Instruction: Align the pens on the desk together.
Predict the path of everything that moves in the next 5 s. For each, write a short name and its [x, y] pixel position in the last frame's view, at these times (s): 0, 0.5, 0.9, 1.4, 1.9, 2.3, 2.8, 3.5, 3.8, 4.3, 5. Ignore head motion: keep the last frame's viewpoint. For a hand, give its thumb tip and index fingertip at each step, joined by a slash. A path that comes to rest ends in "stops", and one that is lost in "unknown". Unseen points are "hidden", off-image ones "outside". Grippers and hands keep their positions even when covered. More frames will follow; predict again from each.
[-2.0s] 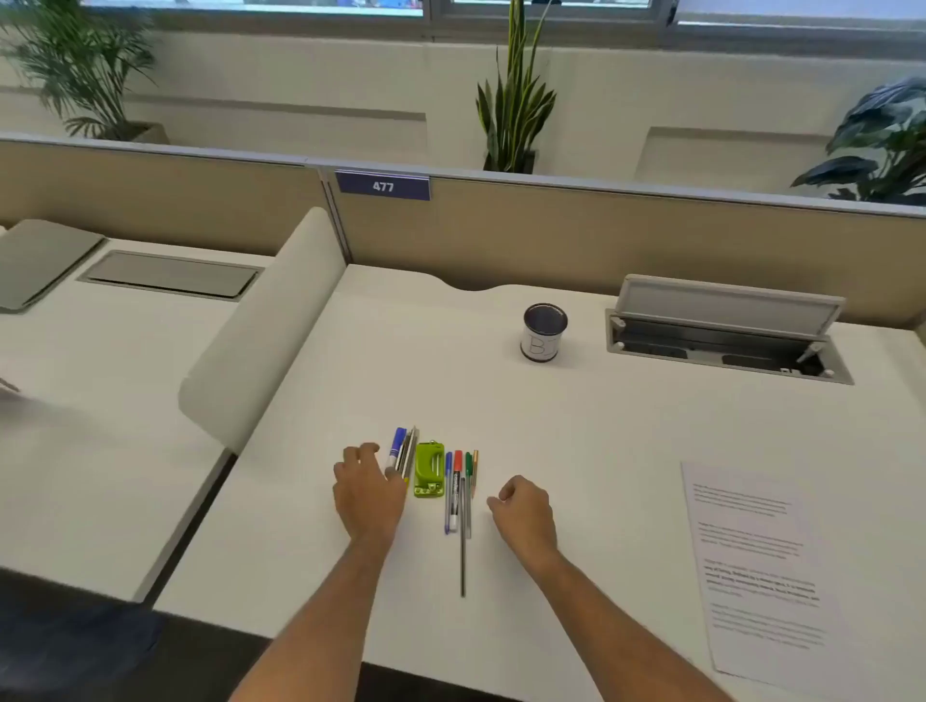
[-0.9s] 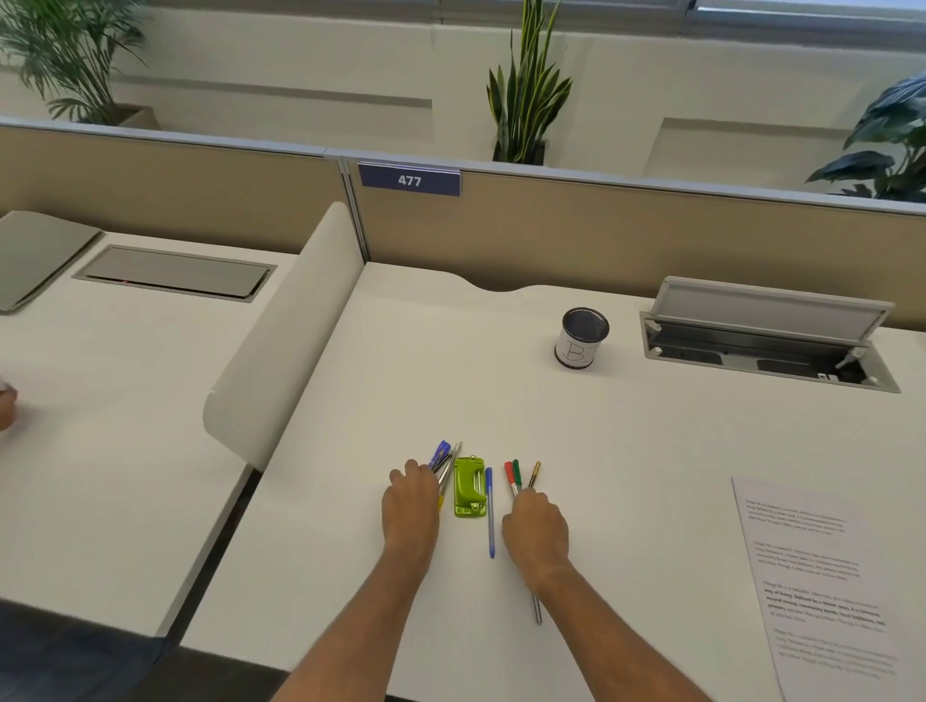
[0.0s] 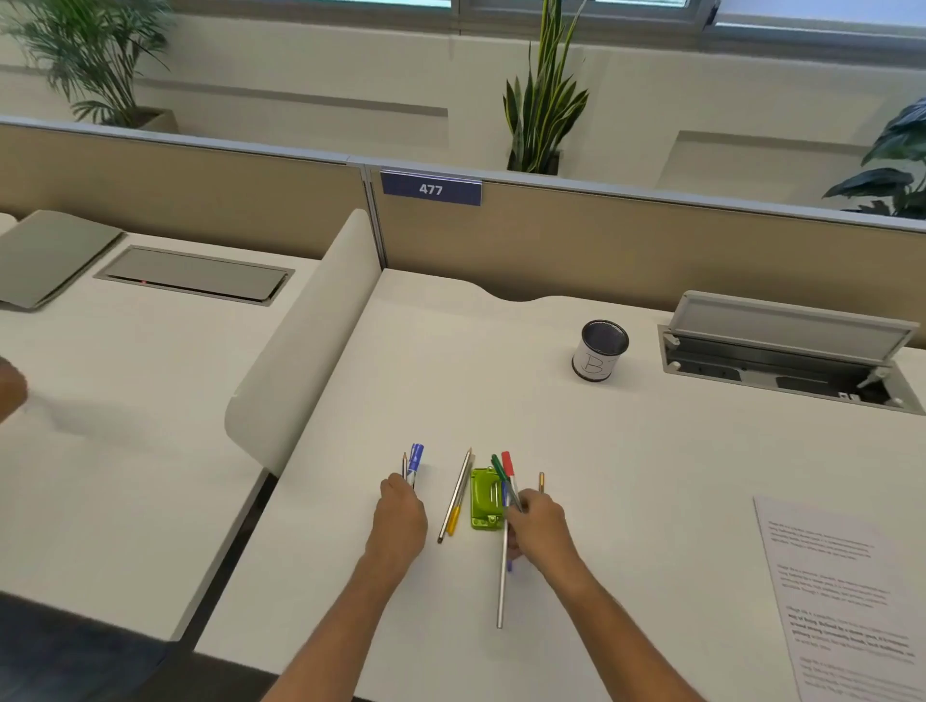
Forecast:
blue-capped marker and pencil: [412, 469] [384, 446] [391, 445] [381, 459] [381, 469] stops
red, green and silver pens: [511, 489] [412, 464] [402, 467] [401, 480] stops
silver and yellow pens: [456, 496] [456, 496] [456, 496] [456, 496] [456, 479] [456, 465] [453, 462] [351, 456] [359, 460] [367, 461] [368, 478]
blue ballpoint pen: [508, 533] [508, 533] [508, 533] [508, 533] [508, 533] [517, 490] [518, 488] [495, 502] [412, 507] [409, 501] [414, 498]
small gold pen: [541, 483] [541, 483] [541, 483] [541, 483] [541, 483] hidden hidden hidden hidden [421, 470] [427, 487]
left hand: [404, 496]/[401, 489] [374, 474]/[371, 460] [382, 473]/[378, 472] [375, 471]/[372, 470] [461, 497]/[448, 492] [446, 507]/[450, 503] [436, 489]/[439, 488] [351, 487]/[348, 491] [359, 489]/[355, 491] [359, 484]/[358, 482] [505, 528]/[491, 452]
right hand: [512, 511]/[511, 519] [408, 476]/[413, 479] [391, 470]/[409, 472] [461, 473]/[456, 485] [503, 505]/[540, 500] [530, 503]/[529, 496] [530, 506]/[526, 502] [496, 487]/[506, 499] [402, 485]/[417, 498] [423, 494]/[419, 494] [526, 563]/[526, 573]

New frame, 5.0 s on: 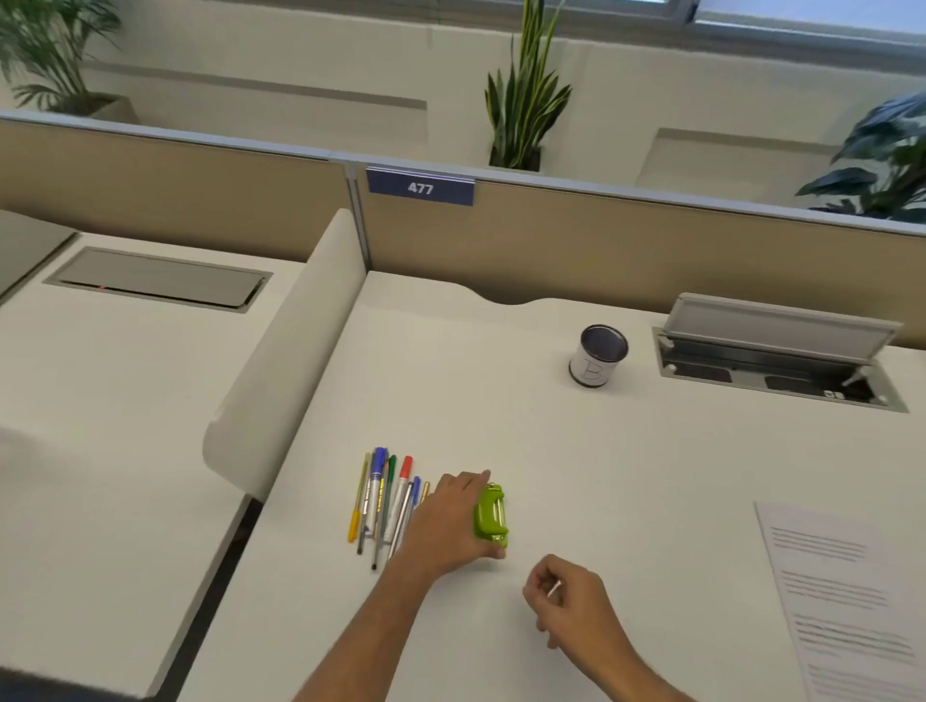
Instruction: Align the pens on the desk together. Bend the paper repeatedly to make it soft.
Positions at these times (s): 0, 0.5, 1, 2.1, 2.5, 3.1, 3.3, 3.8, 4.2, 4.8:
green hole punch: [492, 515] [508, 524] [613, 540] [734, 557] stops
printed paper sheets: [842, 611] [842, 611] [842, 611] [842, 611] [852, 625] [859, 599] [877, 575] [850, 572] [829, 577] [861, 592]
left hand: [506, 551]/[487, 470] [515, 559]/[507, 491] [607, 577]/[596, 506] [825, 669]/[766, 569] [816, 670]/[768, 569] [828, 600]/[759, 539] [826, 559]/[813, 540] [809, 567]/[811, 558] [789, 569]/[800, 564] [742, 555]/[774, 548]
right hand: [532, 590]/[533, 602] [584, 635]/[583, 642] [645, 634]/[645, 638] [879, 632]/outside [867, 624]/[910, 633] [920, 633]/outside [915, 615]/[919, 578] [845, 598]/[848, 586] [833, 600]/[848, 576] outside

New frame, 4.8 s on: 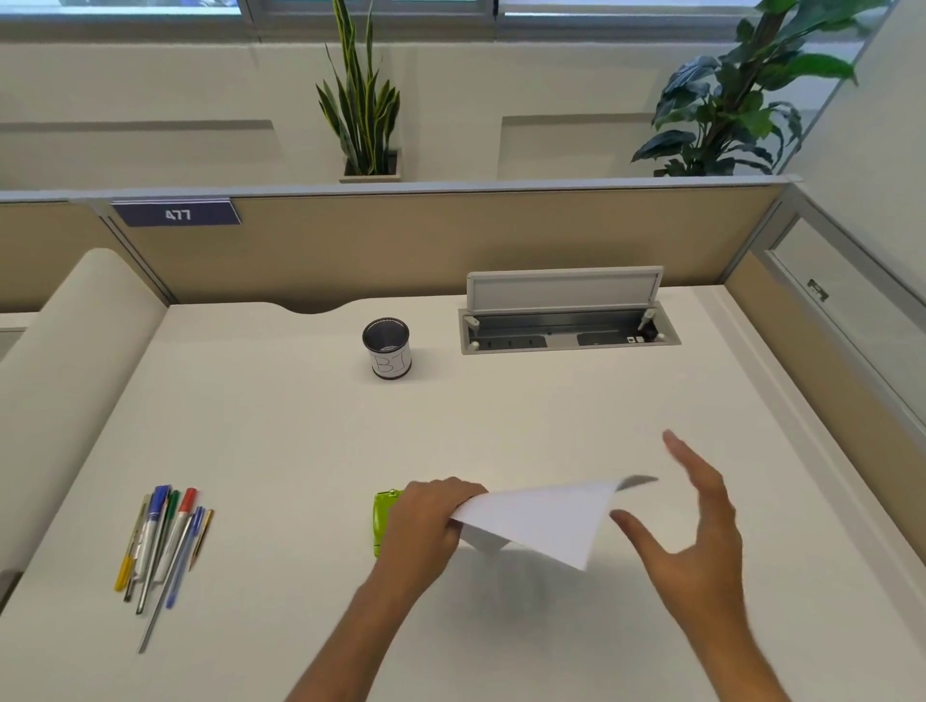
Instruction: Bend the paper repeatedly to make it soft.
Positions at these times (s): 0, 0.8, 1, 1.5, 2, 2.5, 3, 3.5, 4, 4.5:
printed paper sheets: [550, 521] [533, 500] [539, 497] [550, 511] [550, 484] [550, 474] [562, 514] [574, 527] [568, 503] [554, 507]
left hand: [447, 512]/[483, 498] [465, 510]/[461, 497] [470, 520]/[460, 528] [454, 495]/[473, 491] [472, 486]/[470, 459] [495, 485]/[495, 483] [506, 514]/[511, 504] [472, 497]/[505, 487] [473, 492]/[471, 480] [490, 511]/[485, 497]
right hand: [619, 518]/[660, 448] [590, 522]/[598, 503] [585, 527]/[596, 511] [613, 522]/[631, 466] [588, 497]/[588, 480] [572, 491]/[576, 487] [564, 526]/[575, 508] [638, 523]/[646, 454] [629, 518]/[632, 509] [604, 536]/[614, 520]

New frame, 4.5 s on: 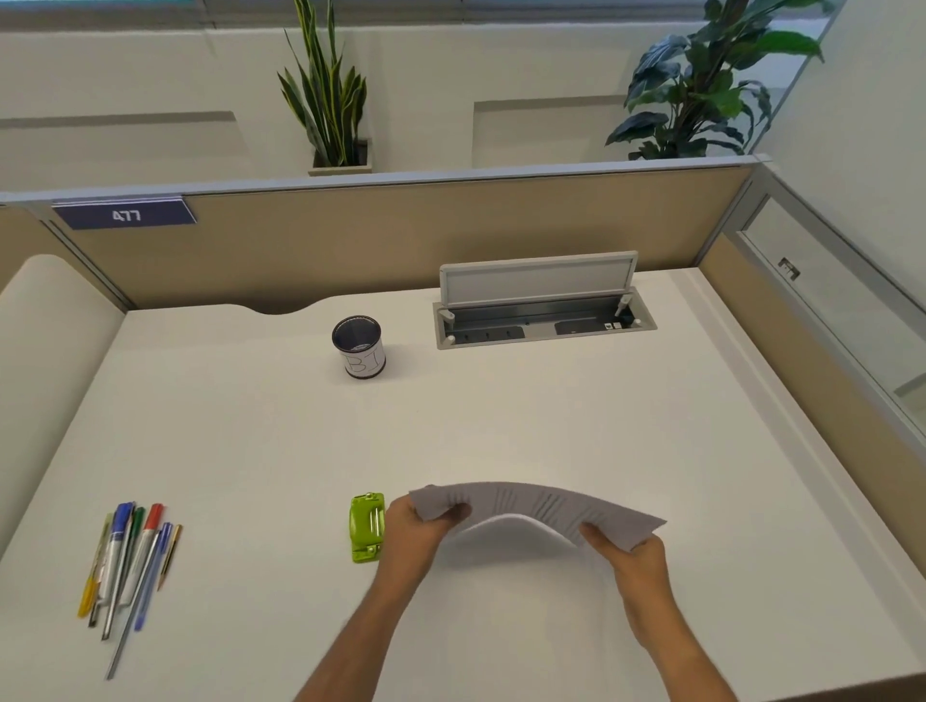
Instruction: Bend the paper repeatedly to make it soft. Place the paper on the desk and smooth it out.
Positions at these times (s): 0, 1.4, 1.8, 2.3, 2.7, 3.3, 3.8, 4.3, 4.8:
printed paper sheets: [532, 504] [447, 530] [436, 527] [431, 527] [431, 529] [434, 529] [435, 526] [434, 526] [484, 506]
left hand: [467, 512]/[461, 498] [362, 532]/[350, 501] [363, 535]/[350, 506] [366, 528]/[349, 506] [365, 530]/[347, 519] [364, 525]/[333, 536] [363, 527]/[332, 538] [367, 524]/[341, 529] [395, 493]/[376, 487]
right hand: [583, 529]/[593, 513] [494, 537]/[484, 524] [483, 533]/[473, 517] [478, 535]/[469, 521] [477, 537]/[467, 526] [478, 537]/[469, 525] [479, 538]/[470, 522] [480, 537]/[471, 522] [529, 523]/[524, 506]

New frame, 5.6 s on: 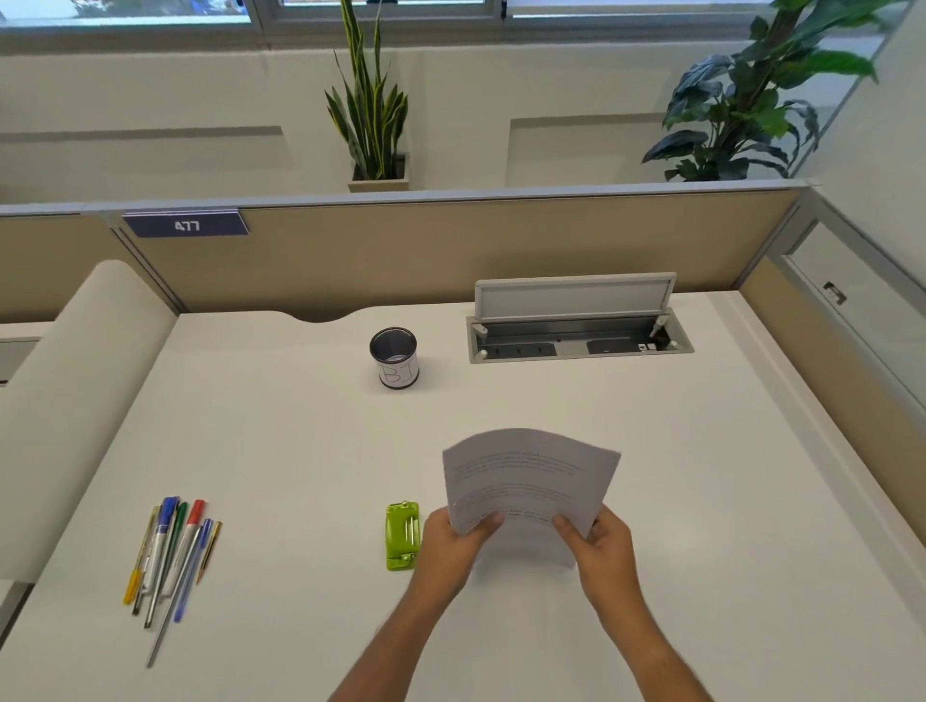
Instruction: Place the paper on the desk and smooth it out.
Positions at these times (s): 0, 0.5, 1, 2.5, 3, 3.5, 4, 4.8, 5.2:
printed paper sheets: [527, 489] [559, 494] [576, 522] [538, 516] [577, 530] [604, 554] [698, 549] [734, 548] [720, 536]
left hand: [502, 511]/[501, 497] [491, 517]/[494, 523] [496, 526]/[501, 524] [501, 528]/[481, 505] [496, 520]/[485, 501] [542, 516]/[539, 517] [639, 511]/[626, 516] [690, 517]/[671, 520] [656, 511]/[639, 512]
right hand: [559, 516]/[560, 495] [601, 523]/[624, 481] [660, 521]/[649, 518] [632, 558]/[649, 532] [633, 541]/[628, 518] [669, 540]/[669, 529] [769, 523]/[772, 510] [794, 531]/[801, 525] [795, 527]/[803, 518]

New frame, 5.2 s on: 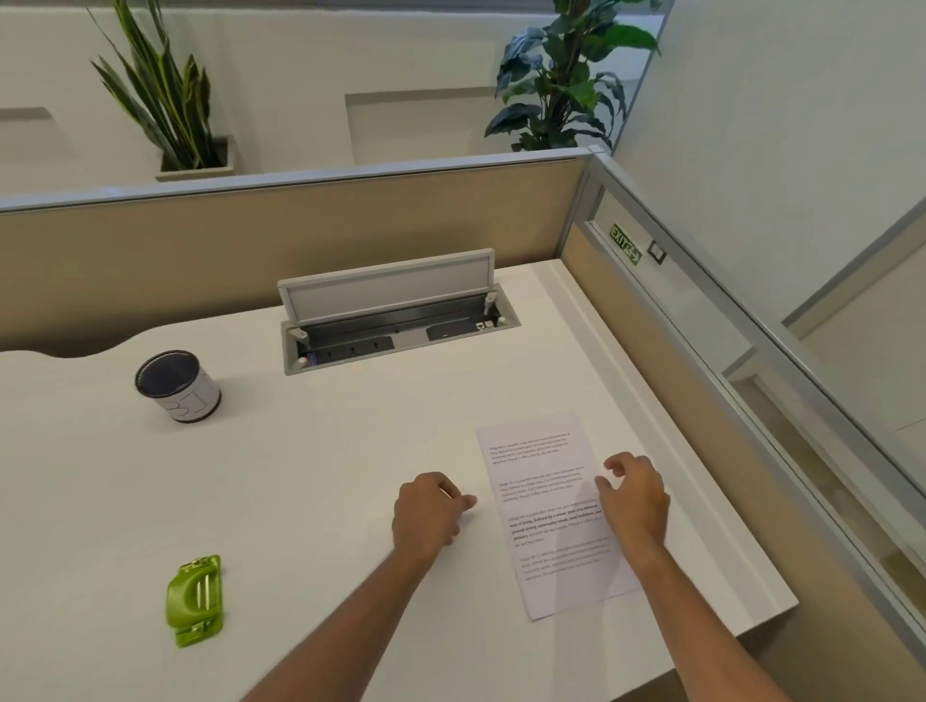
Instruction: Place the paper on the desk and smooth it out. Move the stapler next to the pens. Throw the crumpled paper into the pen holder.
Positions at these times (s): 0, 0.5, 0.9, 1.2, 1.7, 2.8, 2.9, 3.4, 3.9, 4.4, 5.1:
green hole punch: [195, 599] [195, 599] [197, 598] [197, 596] [50, 641] outside stops
left hand: [473, 500]/[457, 506] [198, 623]/[186, 545] [181, 645]/[177, 566] [178, 638]/[176, 577] [12, 689]/[25, 608] outside outside [91, 701]/[100, 627] [124, 666]/[116, 604] stops
right hand: [601, 482]/[606, 472] [294, 594]/[293, 554] [179, 650]/[206, 544] [164, 656]/[184, 561] outside/[25, 612] outside/[35, 584] [69, 681]/[128, 556] [159, 648]/[207, 553] [189, 579]/[215, 541] [199, 569]/[208, 557] [200, 564]/[198, 569]

